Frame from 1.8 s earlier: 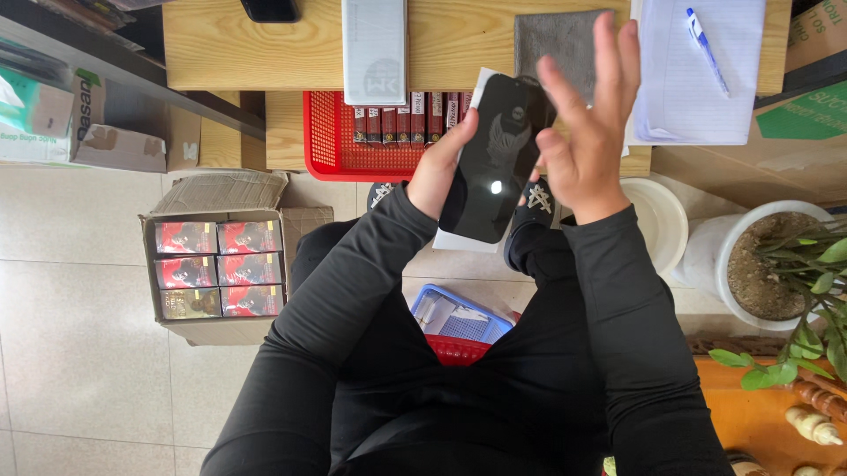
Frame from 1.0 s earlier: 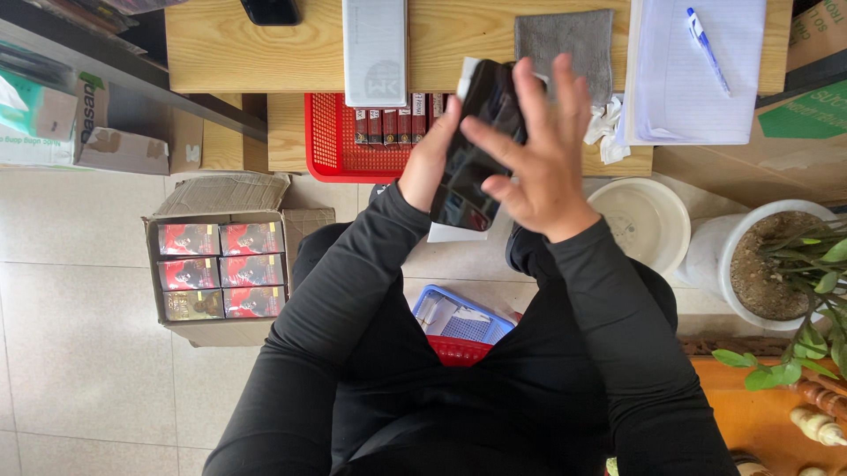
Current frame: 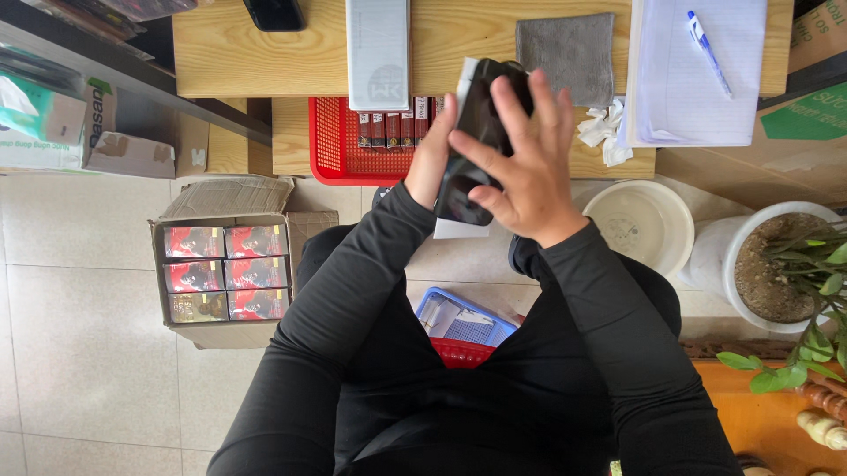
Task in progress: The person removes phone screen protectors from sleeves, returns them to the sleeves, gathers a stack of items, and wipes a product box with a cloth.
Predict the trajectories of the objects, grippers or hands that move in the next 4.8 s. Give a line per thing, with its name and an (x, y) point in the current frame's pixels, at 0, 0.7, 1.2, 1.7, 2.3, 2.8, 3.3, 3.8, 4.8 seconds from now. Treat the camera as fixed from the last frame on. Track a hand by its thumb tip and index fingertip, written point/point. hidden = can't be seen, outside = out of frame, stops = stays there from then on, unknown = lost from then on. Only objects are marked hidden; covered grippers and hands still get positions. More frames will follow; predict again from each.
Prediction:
black glass screen protector: (482, 143) (499, 159) (499, 154) (474, 127) (439, 94) (436, 94) (434, 95) (427, 95) (462, 112)
white protector sleeve: (461, 192) (487, 186) (490, 172) (481, 146) (444, 120) (441, 114) (436, 114) (430, 115) (441, 126)
left hand: (451, 102)/(501, 100) (485, 127)/(533, 127) (466, 115)/(504, 112) (451, 95)/(510, 104) (405, 71)/(475, 63) (387, 64)/(465, 56) (379, 69)/(405, 29) (367, 69)/(407, 33) (440, 83)/(433, 37)
right hand: (477, 203)/(452, 139) (532, 164)/(528, 83) (553, 153)/(557, 69) (526, 210)/(498, 131) (507, 247)/(467, 181) (479, 253)/(444, 183) (490, 232)/(461, 165) (505, 228)/(481, 160) (495, 246)/(461, 185)

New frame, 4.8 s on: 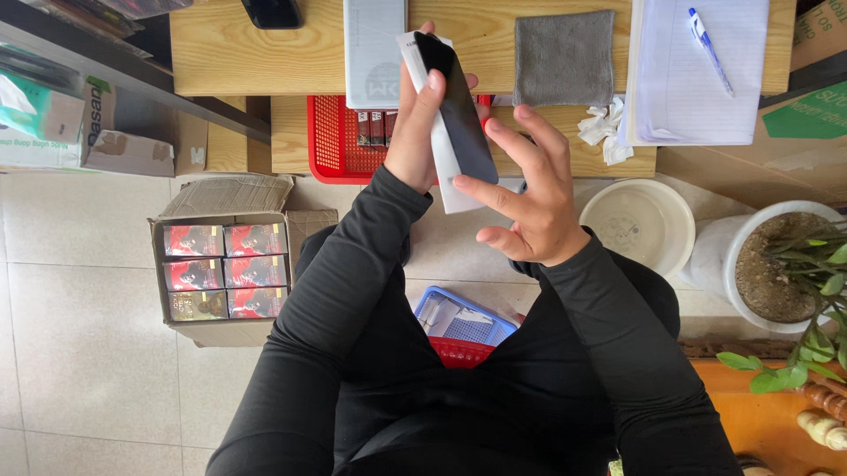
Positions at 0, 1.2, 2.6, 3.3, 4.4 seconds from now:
black glass screen protector: (458, 111) (526, 159) (569, 146) (567, 143) (602, 95)
white protector sleeve: (437, 126) (500, 154) (483, 133) (491, 147) (484, 131)
left hand: (435, 82)/(429, 35) (512, 172)/(510, 77) (484, 118)/(487, 116) (491, 154)/(502, 123) (493, 135)/(497, 134)
right hand: (490, 247)/(456, 185) (546, 124)/(540, 73) (622, 112)/(578, 59) (613, 95)/(620, 35) (697, 79)/(685, 52)

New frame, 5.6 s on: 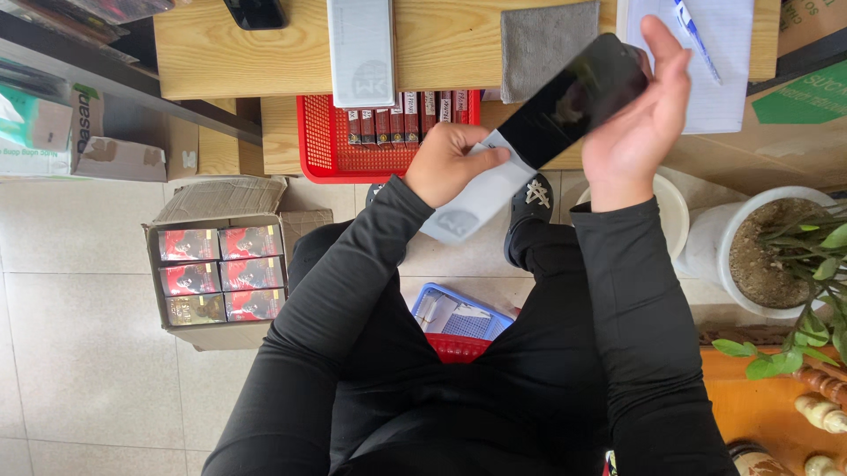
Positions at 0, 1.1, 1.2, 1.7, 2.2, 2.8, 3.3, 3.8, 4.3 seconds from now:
black glass screen protector: (569, 104) (571, 119) (574, 117) (546, 133) (489, 104) hidden hidden hidden hidden
white protector sleeve: (479, 189) (502, 206) (500, 206) (500, 202) (480, 179) (477, 174) (482, 169) (479, 169) (444, 141)
left hand: (508, 158)/(506, 168) (529, 192)/(530, 185) (529, 192)/(530, 187) (529, 184)/(534, 173) (496, 134)/(498, 126) (492, 128)/(484, 131) (495, 141)/(489, 108) (493, 146)/(486, 128) (417, 62)/(402, 107)
right hand: (689, 63)/(650, 28) (686, 57)/(606, 40) (696, 55)/(609, 34) (630, 59)/(558, 58) (522, 112)/(502, 100) (518, 118)/(519, 108) (509, 128)/(505, 112) (505, 136)/(496, 125) (440, 205)/(432, 202)

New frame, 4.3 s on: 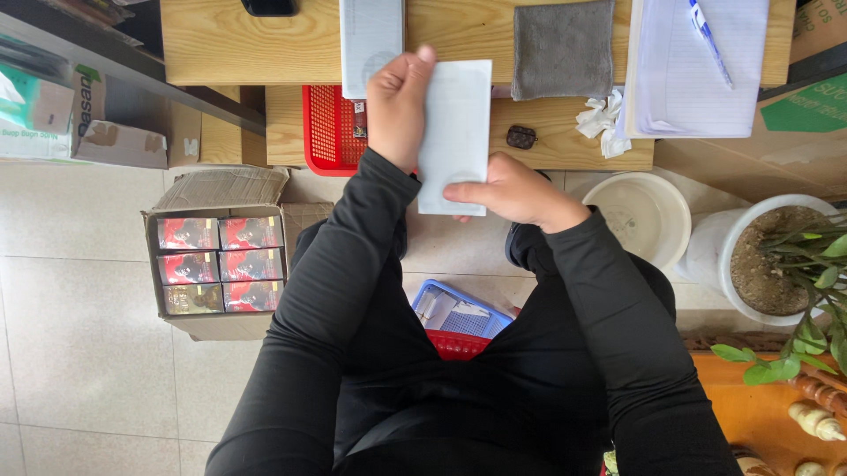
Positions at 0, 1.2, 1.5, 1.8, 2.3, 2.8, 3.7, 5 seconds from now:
white protector sleeve: (454, 136) (513, 136) (402, 59) (373, 34) (370, 22) hidden hidden hidden
stack of white sleeves: (371, 40) (371, 40) (371, 40) (371, 40) (371, 27) (370, 17) (464, 30) (421, 363)
left hand: (430, 55)/(413, 100) (504, 125)/(482, 138) (392, 52)/(380, 39) (363, 54)/(354, 31) (401, 75)/(349, 13) (397, 75)/(343, 8) (470, 55)/(444, 13) (453, 250)/(471, 230)
right hand: (447, 200)/(439, 198) (570, 70)/(600, 119) (576, 70)/(556, 103) (539, 89)/(530, 115) (519, 109)/(519, 134) (511, 120)/(508, 136) (482, 59)/(492, 44) (480, 263)/(480, 243)

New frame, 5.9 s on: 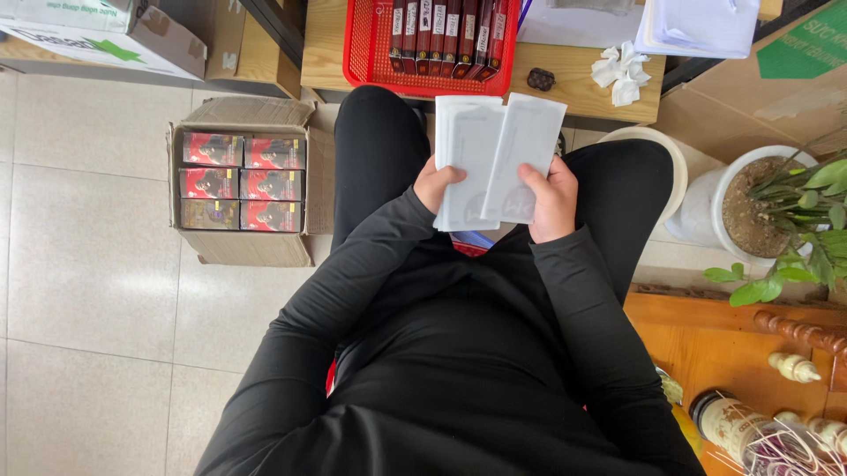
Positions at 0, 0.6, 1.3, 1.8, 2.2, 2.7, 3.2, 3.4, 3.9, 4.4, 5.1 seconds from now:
left hand: (473, 180)/(480, 147) (472, 185)/(471, 161) (468, 187)/(472, 163) (478, 190)/(474, 168) (470, 187)/(470, 167) (471, 187)/(473, 165) (478, 186)/(474, 169) (489, 187)/(480, 167) (484, 180)/(475, 166) (478, 172)/(470, 165) (492, 183)/(476, 170)
right hand: (519, 168)/(528, 167) (521, 177)/(523, 176) (538, 175)/(529, 175) (524, 178)/(515, 180) (533, 175)/(521, 176) (537, 177)/(523, 174) (521, 181)/(510, 178) (516, 181)/(508, 179) (515, 181)/(505, 178) (518, 183)/(514, 173) (500, 184)/(503, 171)

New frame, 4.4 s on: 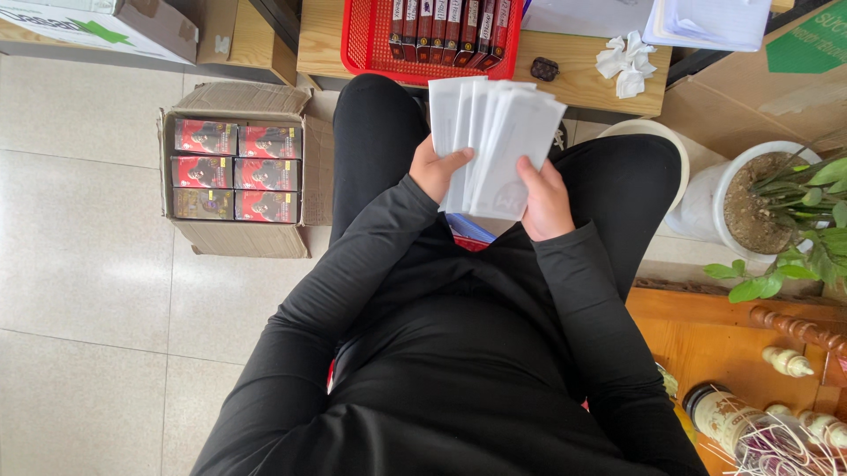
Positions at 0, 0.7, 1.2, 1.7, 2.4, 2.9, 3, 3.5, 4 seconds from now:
stack of white sleeves: (490, 148) (496, 145) (431, 137) (429, 149) (444, 116) (527, 103) (555, 93) (583, 69) (537, 126)
red and black product box: hidden hidden outside outside outside outside outside outside (483, 145)
left hand: (480, 149)/(472, 141) (495, 160)/(478, 147) (413, 160)/(406, 118) (459, 188)/(390, 100) (490, 148)/(385, 68) (455, 37)/outside outside outside (475, 138)/(473, 66)
right hand: (522, 159)/(517, 150) (504, 161)/(506, 147) (441, 165)/(454, 136) (419, 168)/(437, 148) (432, 132)/(430, 98) (490, 132)/(514, 100) (520, 118)/(553, 87) (573, 76)/(577, 67) (515, 162)/(535, 110)

